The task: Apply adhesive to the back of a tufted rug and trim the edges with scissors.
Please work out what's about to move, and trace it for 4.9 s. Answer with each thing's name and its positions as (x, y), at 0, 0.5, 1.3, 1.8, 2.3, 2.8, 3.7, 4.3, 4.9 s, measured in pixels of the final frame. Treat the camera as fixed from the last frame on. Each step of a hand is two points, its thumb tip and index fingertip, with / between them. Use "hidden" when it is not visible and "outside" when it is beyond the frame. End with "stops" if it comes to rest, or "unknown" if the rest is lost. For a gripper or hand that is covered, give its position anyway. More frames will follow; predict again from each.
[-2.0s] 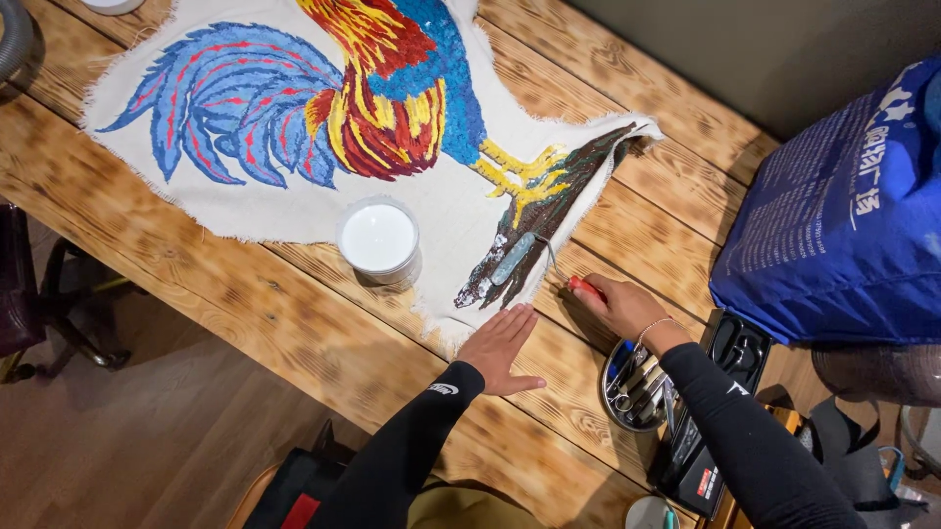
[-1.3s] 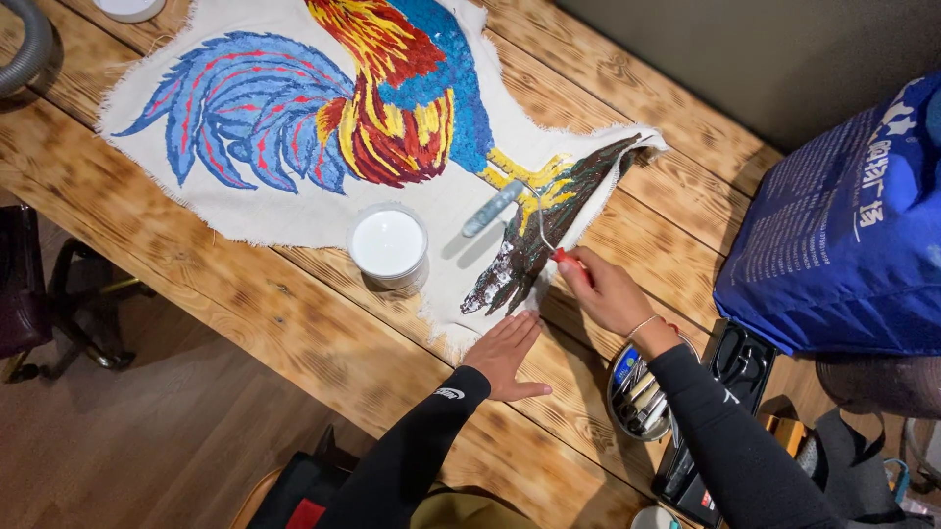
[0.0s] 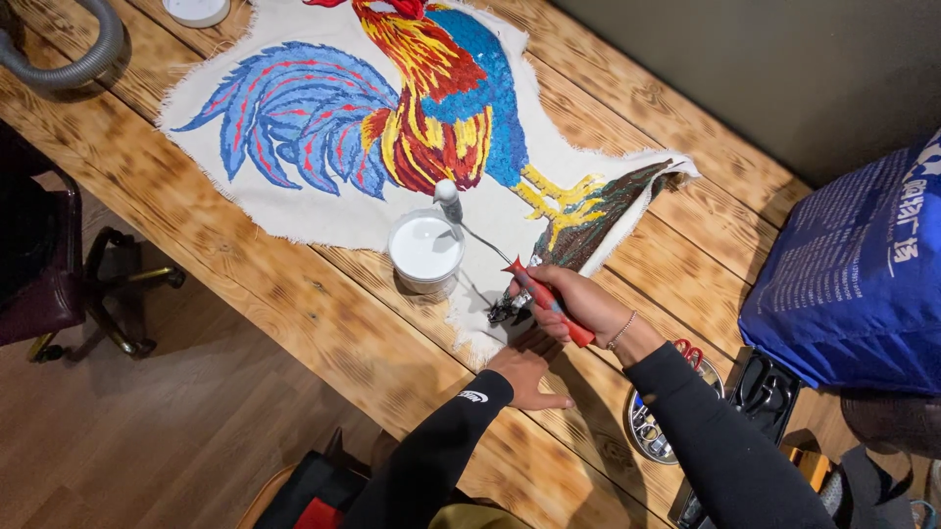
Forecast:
small paint roller with red handle: (510, 264) (621, 269) (592, 292) (575, 309) (592, 303) (589, 300) (606, 296) (598, 306) (618, 279)
left hand: (567, 405)/(543, 356) (570, 404)/(561, 332) (569, 405)/(560, 334) (569, 406)/(560, 333) (569, 406)/(561, 334) stops
right hand: (534, 268)/(515, 294) (639, 289)/(645, 289) (613, 317)/(624, 315) (598, 339)/(607, 333) (613, 329)/(621, 327) (609, 329)/(616, 325) (631, 324)/(640, 312) (623, 336)/(633, 325) (641, 305)/(651, 297)

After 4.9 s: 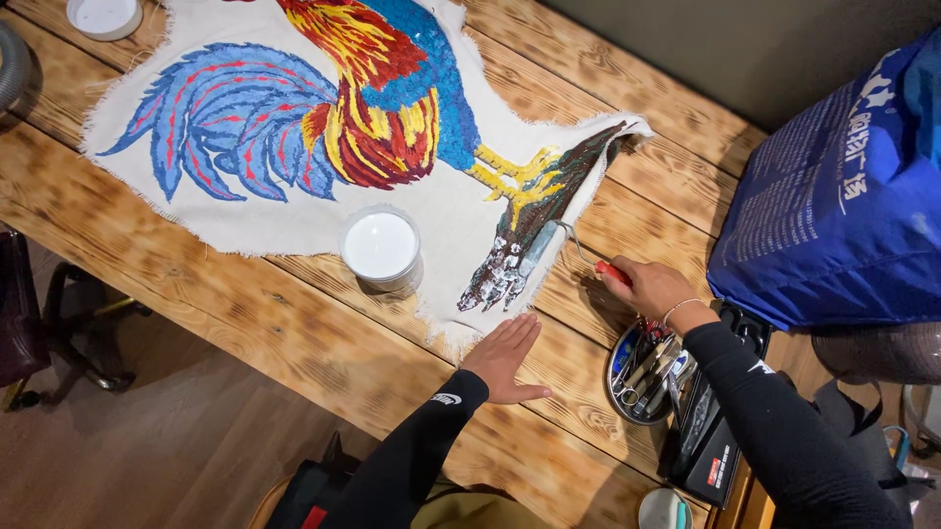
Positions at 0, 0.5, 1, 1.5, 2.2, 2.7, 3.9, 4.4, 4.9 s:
small paint roller with red handle: (581, 254) (583, 245) (548, 259) (547, 256) (519, 272) (534, 271) (501, 282) (540, 272) (510, 269)
left hand: (549, 393)/(534, 321) (548, 393)/(533, 322) (547, 395)/(533, 322) (546, 395)/(534, 323) (546, 396)/(533, 323) (548, 396)/(533, 322) (547, 399)/(533, 327) (500, 400)/(493, 351) (471, 391)/(457, 344)
right hand: (605, 278)/(616, 269) (606, 265)/(620, 260) (569, 269)/(572, 267) (574, 264)/(579, 251) (544, 286)/(548, 275) (563, 284)/(567, 272) (523, 295)/(533, 286) (569, 286)/(573, 273) (530, 276)/(541, 273)

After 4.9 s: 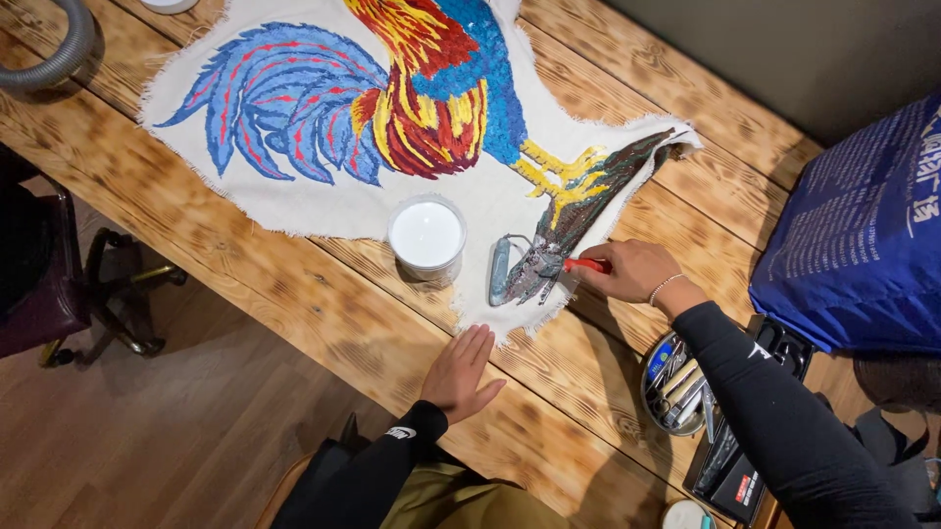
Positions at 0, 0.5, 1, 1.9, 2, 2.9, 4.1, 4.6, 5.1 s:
small paint roller with red handle: (550, 262) (527, 269) (556, 264) (565, 262) (556, 243) (501, 245) (641, 242) (651, 224) (647, 226)
left hand: (503, 381)/(491, 334) (500, 392)/(488, 341) (496, 393)/(487, 343) (481, 398)/(483, 351) (476, 392)/(477, 357) (466, 351)/(452, 349) (568, 279)/(567, 281) (583, 291)/(578, 298) (598, 303)/(573, 280)
right hand: (571, 270)/(581, 268) (552, 276)/(559, 262) (569, 273)/(587, 270) (578, 287)/(598, 295) (570, 269)/(585, 279) (517, 280)/(507, 284) (662, 257)/(631, 272) (679, 250)/(671, 257) (678, 249)/(678, 241)

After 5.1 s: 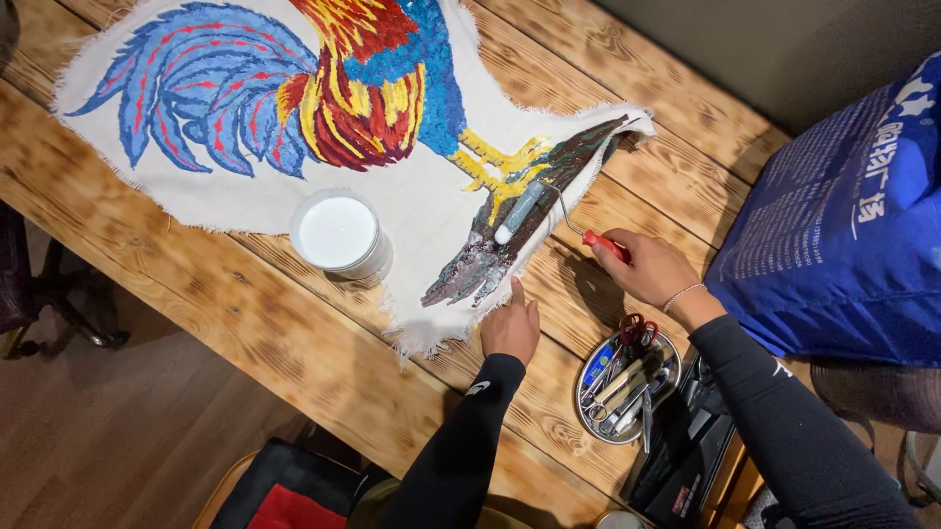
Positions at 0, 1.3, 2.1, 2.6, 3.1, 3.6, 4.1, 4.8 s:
small paint roller with red handle: (569, 225) (546, 207) (547, 215) (554, 199) (559, 196) (543, 202) (543, 202) (542, 187)
left hand: (533, 303)/(511, 279) (540, 317)/(508, 280) (544, 321)/(509, 280) (562, 323)/(512, 312) (562, 332)/(529, 280) (565, 344)/(527, 282) stops
right hand: (597, 249)/(604, 240) (567, 223)/(582, 228) (573, 229)/(585, 219) (578, 211)/(596, 202) (580, 208)/(600, 196) (560, 216)/(584, 199) (562, 213)/(586, 200) (559, 195)/(577, 187)

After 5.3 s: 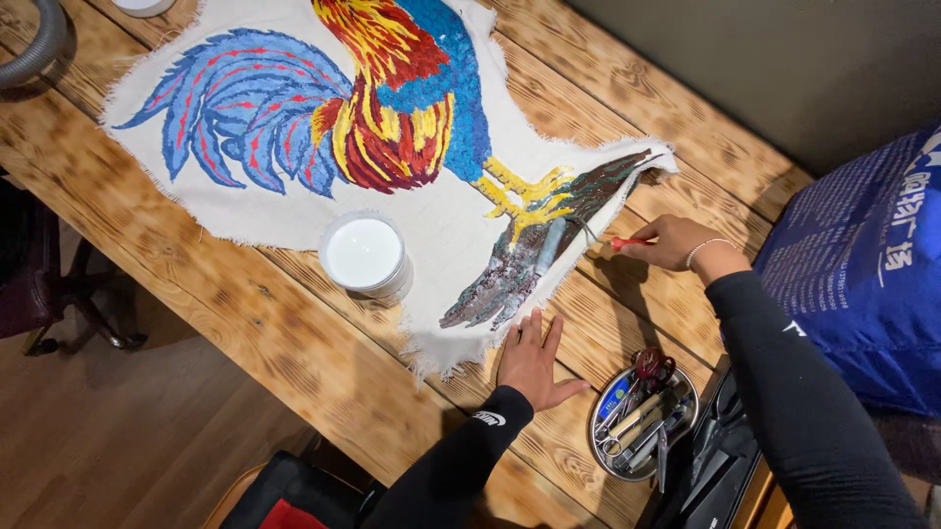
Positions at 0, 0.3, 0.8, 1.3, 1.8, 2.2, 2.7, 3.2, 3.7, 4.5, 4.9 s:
small paint roller with red handle: (597, 240) (566, 234) (576, 243) (562, 271) (561, 296) (535, 306) (556, 293) (550, 297) (538, 312) (533, 307) (537, 295)
left hand: (587, 384)/(553, 315) (586, 386)/(554, 316) (587, 387)/(555, 316) (586, 390)/(557, 320) (580, 393)/(549, 328) (571, 385)/(555, 324) (581, 394)/(551, 327) (575, 394)/(553, 331) (549, 374)/(546, 347) (588, 395)/(579, 328) (580, 381)/(578, 326)
right hand: (621, 253)/(632, 245) (592, 246)/(603, 238) (595, 254)/(615, 248) (568, 295)/(584, 301) (565, 321)/(575, 324) (544, 335)/(556, 324) (563, 320)/(568, 316) (548, 311)/(550, 337) (535, 318)/(527, 339) (538, 309)/(551, 306) (528, 298)/(522, 312)

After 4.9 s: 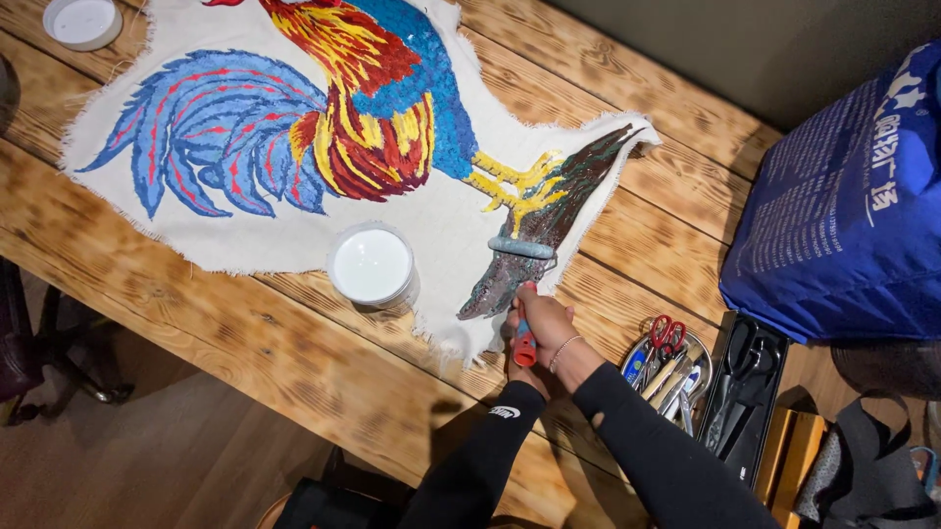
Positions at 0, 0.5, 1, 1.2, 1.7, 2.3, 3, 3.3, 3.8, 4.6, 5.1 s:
small paint roller with red handle: (528, 285) (547, 292) (554, 325) (541, 294) (546, 303) (526, 285) (572, 245) (573, 238) (541, 254) (520, 275) (525, 280)
tufted rooster rug on white cloth: (381, 148) (381, 148) (381, 148) (379, 145) (360, 165) (357, 168) (367, 176) stops
left hand: (581, 361)/(571, 309) (536, 349)/(557, 306) (573, 376)/(566, 309) (571, 374)/(561, 313) (586, 375)/(565, 317) (596, 378)/(565, 330) (523, 330)/(527, 331) (536, 330)/(538, 328) (521, 344)/(525, 347) stops
right hand: (520, 289)/(516, 304) (544, 305)/(542, 333) (556, 335)/(564, 374) (539, 310)/(551, 348) (549, 314)/(580, 355) (533, 295)/(558, 331) (591, 260)/(609, 274) (592, 242)/(602, 238) (557, 254)/(563, 242) (544, 275)/(545, 262) (542, 287)/(547, 271)

